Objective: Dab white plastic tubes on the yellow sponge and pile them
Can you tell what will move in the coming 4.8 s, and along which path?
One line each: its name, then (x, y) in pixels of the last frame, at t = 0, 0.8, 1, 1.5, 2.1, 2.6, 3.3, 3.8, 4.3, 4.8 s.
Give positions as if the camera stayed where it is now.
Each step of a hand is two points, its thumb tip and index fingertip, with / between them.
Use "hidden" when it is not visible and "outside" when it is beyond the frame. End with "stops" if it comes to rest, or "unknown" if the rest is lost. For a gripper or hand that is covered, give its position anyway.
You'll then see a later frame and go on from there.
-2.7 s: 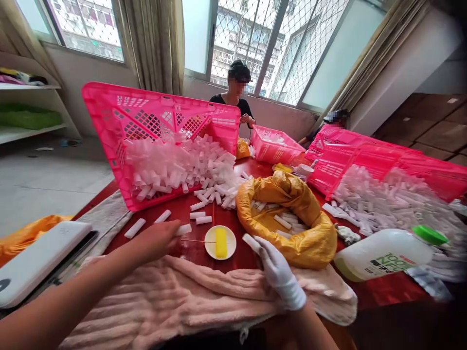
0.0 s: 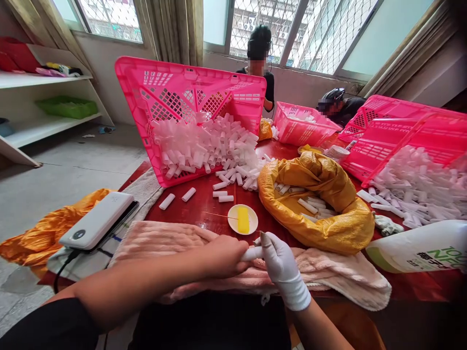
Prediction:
translucent plastic cap: (167, 201) (169, 198) (178, 193) (228, 209) (230, 209) (231, 209) (236, 213) (249, 222) (252, 228) (249, 249)
white plastic tube: hidden hidden hidden (293, 191) (248, 213) (247, 221) (248, 213) (257, 217) (260, 223) (259, 245)
left hand: (248, 260)/(243, 259) (173, 194)/(160, 203) (179, 195)/(173, 201) (225, 214)/(224, 214) (227, 213)/(228, 210) (226, 212)/(228, 210) (236, 218)/(235, 216) (248, 227)/(242, 226) (253, 238)/(247, 239) (259, 269)/(253, 266)

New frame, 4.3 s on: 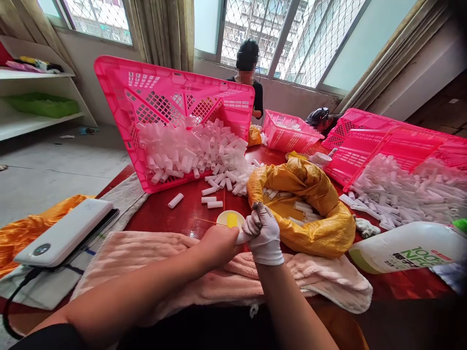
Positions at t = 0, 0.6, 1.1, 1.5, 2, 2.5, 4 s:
yellow sponge on a stick: (232, 221) (232, 221) (232, 221) (232, 221) (234, 227) (240, 220) (235, 230)
translucent plastic cap: (240, 236) (237, 260) hidden hidden hidden hidden hidden
white plastic tube: (249, 230) (247, 255) hidden hidden hidden hidden hidden
translucent plastic cap: (175, 200) (175, 200) (177, 199) (215, 219) (217, 217) (221, 216) (223, 222)
white plastic tube: hidden hidden hidden hidden (252, 234) (270, 231) (238, 228)
left hand: (242, 247)/(236, 247) (247, 280)/(241, 277) (175, 199)/(171, 203) (210, 222)/(212, 222) (217, 222)/(215, 223) (216, 221)/(218, 221) (218, 227)/(216, 227)
right hand: (262, 202)/(257, 214) (269, 225)/(261, 231) unknown

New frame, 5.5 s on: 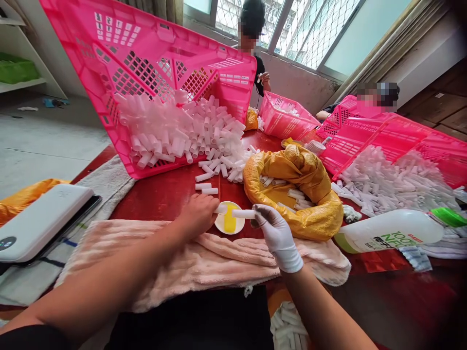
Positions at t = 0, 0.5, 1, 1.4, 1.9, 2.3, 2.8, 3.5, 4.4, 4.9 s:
translucent plastic cap: (220, 208) (229, 219) (226, 225) (311, 297) hidden hidden hidden hidden hidden hidden
white plastic tube: (244, 214) (245, 217) (237, 218) (329, 301) hidden hidden hidden hidden hidden hidden
translucent plastic cap: (209, 191) (209, 191) (209, 191) (211, 190) (213, 193) (211, 206) (212, 207) (213, 205) (221, 221) (226, 229)
white plastic tube: hidden hidden hidden hidden hidden (243, 203) (234, 212) (232, 231) (231, 214) (237, 223)
left hand: (216, 212)/(216, 211) (223, 221)/(221, 222) (236, 236)/(231, 239) (208, 196)/(211, 196) (208, 200)/(206, 199) (209, 211)/(205, 212) (210, 212)/(205, 212) (210, 212)/(205, 211) (221, 227)/(220, 225) (229, 240)/(229, 239)
right hand: (254, 214)/(253, 208) (255, 192)/(252, 195) (245, 184)/(241, 189) (335, 278)/(341, 271) (292, 200)/(290, 203) (249, 206)/(242, 196) (244, 218)/(234, 209) (239, 240)/(232, 238) (236, 180)/(232, 192) (247, 183)/(243, 197)

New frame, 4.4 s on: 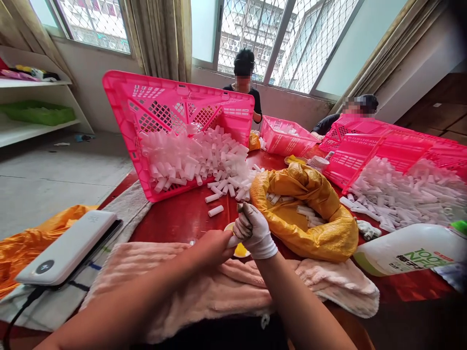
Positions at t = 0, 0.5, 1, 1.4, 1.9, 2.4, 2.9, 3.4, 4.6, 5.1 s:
yellow sponge on a stick: (240, 248) (240, 248) (240, 248) (240, 248) (240, 248) (240, 248) (241, 237) stops
translucent plastic cap: (232, 242) (239, 250) hidden hidden hidden hidden hidden hidden hidden hidden
white plastic tube: (241, 234) (247, 243) hidden hidden hidden hidden hidden hidden hidden hidden
translucent plastic cap: (215, 211) (215, 211) (217, 203) (224, 221) (221, 228) (221, 227) (222, 227) (228, 230) (248, 246) hidden
white plastic tube: hidden hidden hidden hidden (272, 213) (244, 232) (243, 247) (251, 234) (255, 238) hidden
left hand: (232, 247)/(231, 246) (241, 261)/(241, 261) (210, 209)/(217, 210) (218, 226)/(216, 225) (221, 232)/(219, 233) (221, 232)/(218, 231) (221, 232)/(218, 230) (230, 234)/(229, 229) (251, 257)/(249, 255) (218, 200)/(210, 203)
right hand: (244, 201)/(241, 212) (255, 203)/(251, 217) (359, 309)/(359, 307) (307, 200)/(310, 206) (269, 216)/(265, 204) (253, 239)/(244, 230) (252, 251)/(244, 248) (259, 234)/(258, 226) (261, 203)/(259, 214) (362, 315)/(359, 312)

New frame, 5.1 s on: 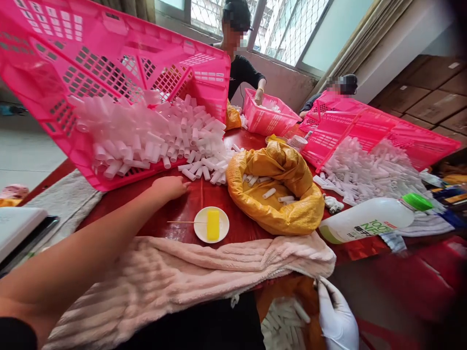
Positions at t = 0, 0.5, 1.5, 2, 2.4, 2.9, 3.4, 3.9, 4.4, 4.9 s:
translucent plastic cap: (185, 184) (185, 215) (193, 215) (191, 212) (200, 215) (210, 225) (218, 237) (286, 300) hidden hidden
white plastic tube: hidden (266, 188) (217, 225) (214, 237) (218, 216) (225, 220) (231, 231) (307, 302) hidden hidden
left hand: (190, 184)/(181, 188) (180, 219)/(186, 216) (189, 218)/(192, 220) (189, 217)/(191, 213) (201, 219)/(199, 218) (211, 230)/(205, 229) (228, 247)/(224, 243) (192, 176)/(188, 176) (180, 198)/(186, 181) unknown
right hand: (321, 281)/(319, 278) (266, 185)/(267, 184) (226, 232)/(215, 226) (222, 246)/(215, 247) (226, 218)/(229, 208) (230, 194)/(226, 199) (251, 196)/(244, 204) (333, 283)/(331, 278) (289, 194)/(287, 193) (259, 202)/(251, 192)

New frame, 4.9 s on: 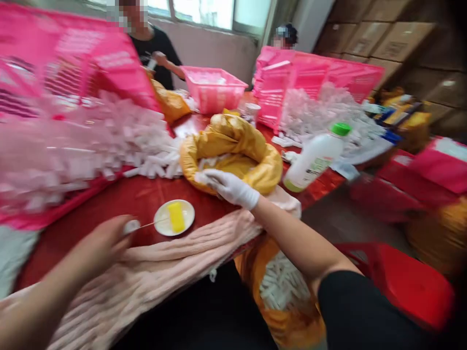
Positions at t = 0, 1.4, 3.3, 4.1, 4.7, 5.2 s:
white plastic tube: (205, 179) (170, 221) hidden hidden hidden hidden
translucent plastic cap: hidden hidden (160, 189) (155, 214) stops
white plastic tube: hidden hidden hidden (176, 212) (177, 222) (163, 208)
right hand: (205, 180)/(197, 174) (181, 220)/(173, 214) (212, 159)/(214, 158) (187, 213)/(175, 212) (186, 224)/(180, 223) (170, 207)/(170, 200)

